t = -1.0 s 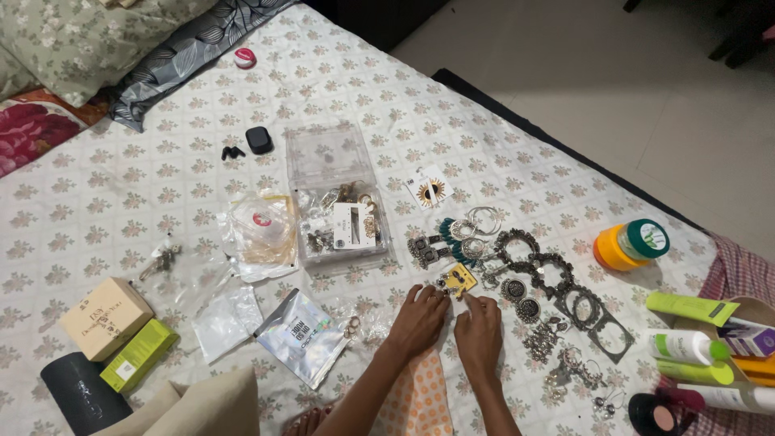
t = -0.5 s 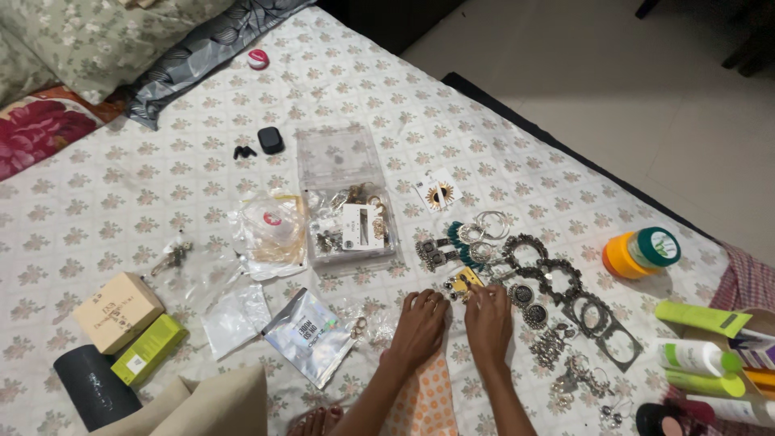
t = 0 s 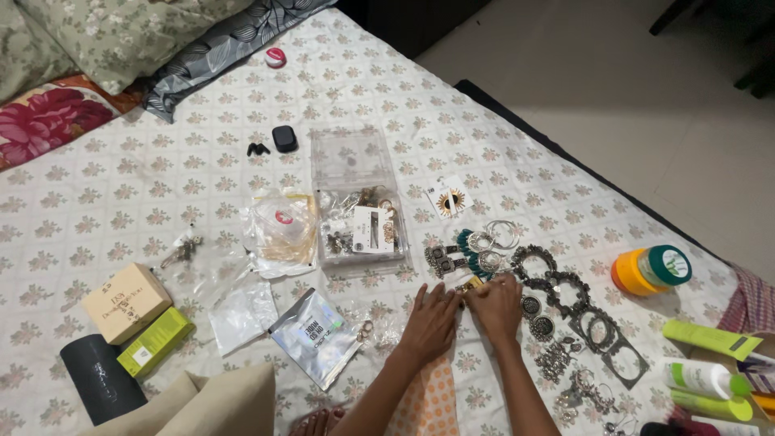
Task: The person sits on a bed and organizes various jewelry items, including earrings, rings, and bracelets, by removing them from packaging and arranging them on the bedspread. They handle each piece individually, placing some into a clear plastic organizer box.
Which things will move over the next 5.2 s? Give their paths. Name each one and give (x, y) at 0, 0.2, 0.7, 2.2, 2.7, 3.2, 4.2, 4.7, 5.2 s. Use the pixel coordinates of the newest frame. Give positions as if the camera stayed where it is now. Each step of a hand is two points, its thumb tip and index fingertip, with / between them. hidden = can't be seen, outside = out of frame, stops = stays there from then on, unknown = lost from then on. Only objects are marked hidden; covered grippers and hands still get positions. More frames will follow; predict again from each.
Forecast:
yellow earring card: (470, 286) (467, 290) (476, 292) (485, 292) stops
white card with hair clips: (374, 229) (374, 229) (374, 229) (382, 221) (408, 229) (395, 285) (365, 292) (376, 298) (372, 298)
left hand: (455, 319)/(457, 292) (453, 320)/(457, 295) (453, 324)/(458, 299) (383, 339)/(387, 317) (385, 341)/(393, 322) (386, 309)/(382, 296) (354, 301)/(356, 293) (364, 307)/(364, 298) (362, 306)/(362, 298)
right hand: (465, 295)/(476, 304) (469, 281)/(475, 296) (493, 294)/(492, 292) (364, 247)/(387, 243) (402, 222)/(403, 233) (403, 324)/(417, 306) (405, 215)/(402, 214) (411, 218)/(406, 205) (400, 213)/(398, 208)

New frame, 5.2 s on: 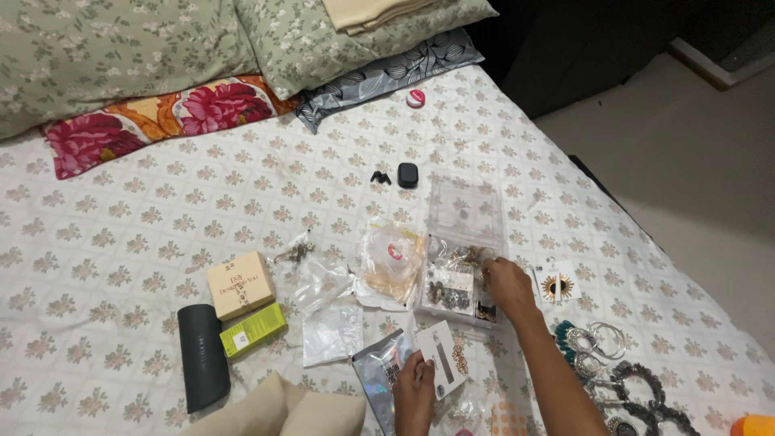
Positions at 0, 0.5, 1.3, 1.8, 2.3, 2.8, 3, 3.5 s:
white card with hair clips: (442, 357) (443, 377) (436, 414) stops
gold ring-shaped jewelry piece: (487, 258) (494, 372) outside stops
white card with dark floral jewelry: (449, 289) (449, 289) (449, 286) (453, 289) (518, 366) outside outside outside
clear plastic wrapper: hidden hidden (452, 276) (457, 276) (527, 346) outside outside outside
left hand: (430, 361)/(430, 352) (423, 367)/(424, 360) (424, 372)/(421, 354) (420, 366)/(420, 350) (446, 369)/(463, 364) outside outside outside
right hand: (488, 277)/(486, 271) (501, 374)/(495, 359) (462, 292)/(477, 277) (465, 281)/(467, 289) (553, 375)/(544, 362) outside outside outside

